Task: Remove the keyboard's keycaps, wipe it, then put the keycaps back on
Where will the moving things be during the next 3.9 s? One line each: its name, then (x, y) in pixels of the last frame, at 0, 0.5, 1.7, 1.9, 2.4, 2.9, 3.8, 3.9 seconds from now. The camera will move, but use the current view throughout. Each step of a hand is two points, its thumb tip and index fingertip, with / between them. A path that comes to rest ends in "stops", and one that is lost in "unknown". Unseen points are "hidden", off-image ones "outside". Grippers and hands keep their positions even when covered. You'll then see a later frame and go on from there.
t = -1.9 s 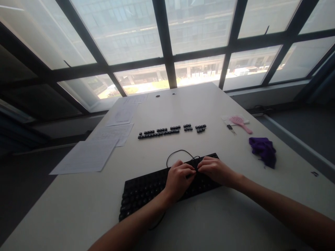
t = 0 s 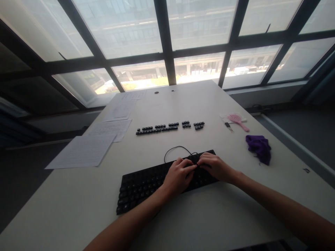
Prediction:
black keycap bunch: (199, 128) (199, 128) (199, 129) (200, 130) (200, 133) (202, 136) (208, 160) (208, 160)
left hand: (193, 171)/(199, 166) (193, 161)/(197, 157) (199, 132)/(201, 130) (199, 132)/(201, 131) (200, 135)/(202, 133) (202, 138)/(203, 136) (207, 164)/(209, 163) (207, 164)/(208, 163)
right hand: (201, 165)/(199, 168) (207, 157)/(201, 155) (202, 131)/(200, 133) (203, 132)/(201, 132) (203, 135)/(201, 135) (203, 136)/(202, 137) (211, 162)/(210, 167) (211, 162)/(210, 167)

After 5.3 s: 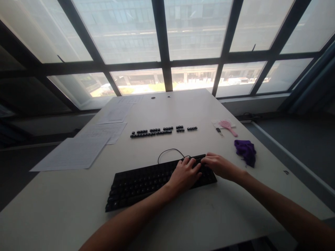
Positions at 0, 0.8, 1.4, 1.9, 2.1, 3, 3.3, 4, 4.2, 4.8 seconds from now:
black keycap bunch: (135, 136) (135, 136) (135, 136) (135, 136) (135, 136) (133, 139) (124, 144) (113, 187) stops
left hand: (201, 174)/(202, 165) (200, 173)/(202, 164) (201, 173)/(201, 166) (192, 165)/(193, 155) (151, 143)/(152, 140) (131, 140)/(134, 138) (122, 147)/(124, 144) (110, 190)/(115, 187) (110, 190)/(114, 188) (110, 192)/(115, 191)
right hand: (207, 164)/(203, 168) (206, 166)/(205, 172) (206, 170)/(202, 166) (200, 156)/(197, 155) (175, 145)/(173, 146) (133, 138)/(134, 140) (128, 143)/(128, 146) (119, 188)/(115, 195) (121, 187)/(117, 195) (123, 186)/(118, 194)

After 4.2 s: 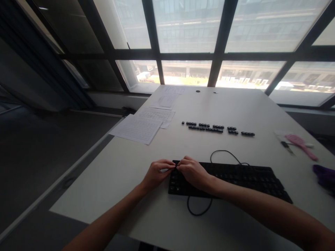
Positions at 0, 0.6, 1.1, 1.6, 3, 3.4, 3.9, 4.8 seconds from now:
black keycap bunch: (176, 167) (176, 167) (177, 168) (180, 167) (182, 161) (182, 164) (181, 165) (180, 169)
left hand: (174, 168)/(177, 168) (174, 170)/(178, 171) (176, 170)/(177, 170) (179, 168)/(181, 166) (181, 164)/(183, 160) (180, 167)/(181, 163) (180, 168)/(184, 169) (178, 173)/(184, 171)
right hand: (181, 169)/(178, 175) (183, 169)/(178, 174) (187, 171)/(177, 175) (185, 169)/(179, 169) (184, 166)/(182, 162) (186, 167)/(183, 165) (184, 169)/(179, 167) (183, 175)/(181, 173)

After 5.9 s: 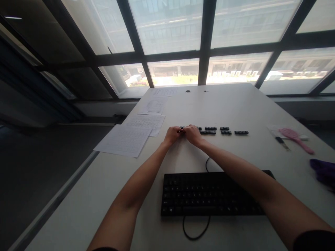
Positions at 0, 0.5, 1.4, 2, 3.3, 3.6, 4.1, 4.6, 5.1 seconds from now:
black keycap bunch: (182, 131) (179, 146) (187, 182) (191, 179) (192, 180) (192, 181) (188, 181) (187, 181) (190, 182)
left hand: (182, 132)/(185, 131) (180, 149)/(182, 147) (185, 184)/(187, 184) (183, 184)/(189, 185) (183, 185)/(182, 182) (181, 188)/(185, 186) (178, 187)/(184, 182) (178, 188)/(185, 182) (179, 188)/(188, 183)
right hand: (185, 132)/(184, 133) (182, 146)/(180, 148) (189, 182)/(185, 185) (187, 182)/(188, 187) (188, 179)/(188, 185) (188, 183)/(190, 189) (189, 182)/(187, 187) (188, 182)/(187, 187) (193, 177)/(190, 181)

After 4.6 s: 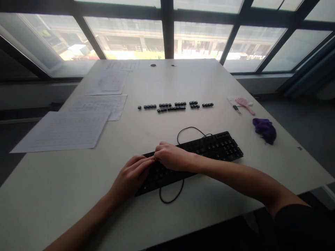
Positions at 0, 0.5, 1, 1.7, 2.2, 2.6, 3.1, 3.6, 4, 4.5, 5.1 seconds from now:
black keycap bunch: (161, 110) (161, 110) (161, 110) (161, 110) (161, 110) (161, 110) (159, 109) (161, 125) (169, 154) stops
left hand: (149, 168)/(155, 161) (149, 168)/(159, 161) (149, 168)/(159, 161) (149, 168)/(159, 161) (150, 168)/(159, 161) (152, 132)/(153, 129) (161, 111)/(162, 110) (161, 125)/(161, 123) (167, 157)/(170, 155) stops
right hand: (158, 160)/(158, 165) (163, 154)/(160, 158) (161, 158)/(159, 162) (162, 158)/(160, 162) (163, 159)/(164, 163) (168, 125)/(166, 125) (163, 108)/(162, 111) (165, 127)/(163, 128) (173, 156)/(171, 158) (172, 156)/(173, 162) (173, 157)/(171, 159)

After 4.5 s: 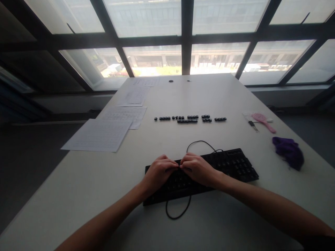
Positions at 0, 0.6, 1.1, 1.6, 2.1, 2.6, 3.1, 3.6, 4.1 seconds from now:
black keycap bunch: (179, 165) (178, 166) (179, 166) (178, 169) (172, 170) (172, 170) hidden hidden hidden
black keycap bunch: (182, 121) (182, 121) (182, 121) (182, 121) (182, 121) (179, 120) (187, 158) (188, 165) (189, 165)
left hand: (178, 168)/(182, 168) (177, 169)/(180, 168) (178, 168)/(181, 168) (175, 175)/(180, 169) (177, 124)/(178, 121) (179, 122)/(183, 121) (185, 159)/(186, 156) (187, 167)/(190, 166) (186, 168)/(191, 167)
right hand: (181, 168)/(182, 174) (182, 169)/(180, 171) (181, 169)/(182, 174) (182, 172)/(183, 176) (186, 121)/(184, 120) (182, 120)/(181, 123) (190, 158)/(189, 161) (191, 166)/(191, 172) (194, 167)/(192, 173)

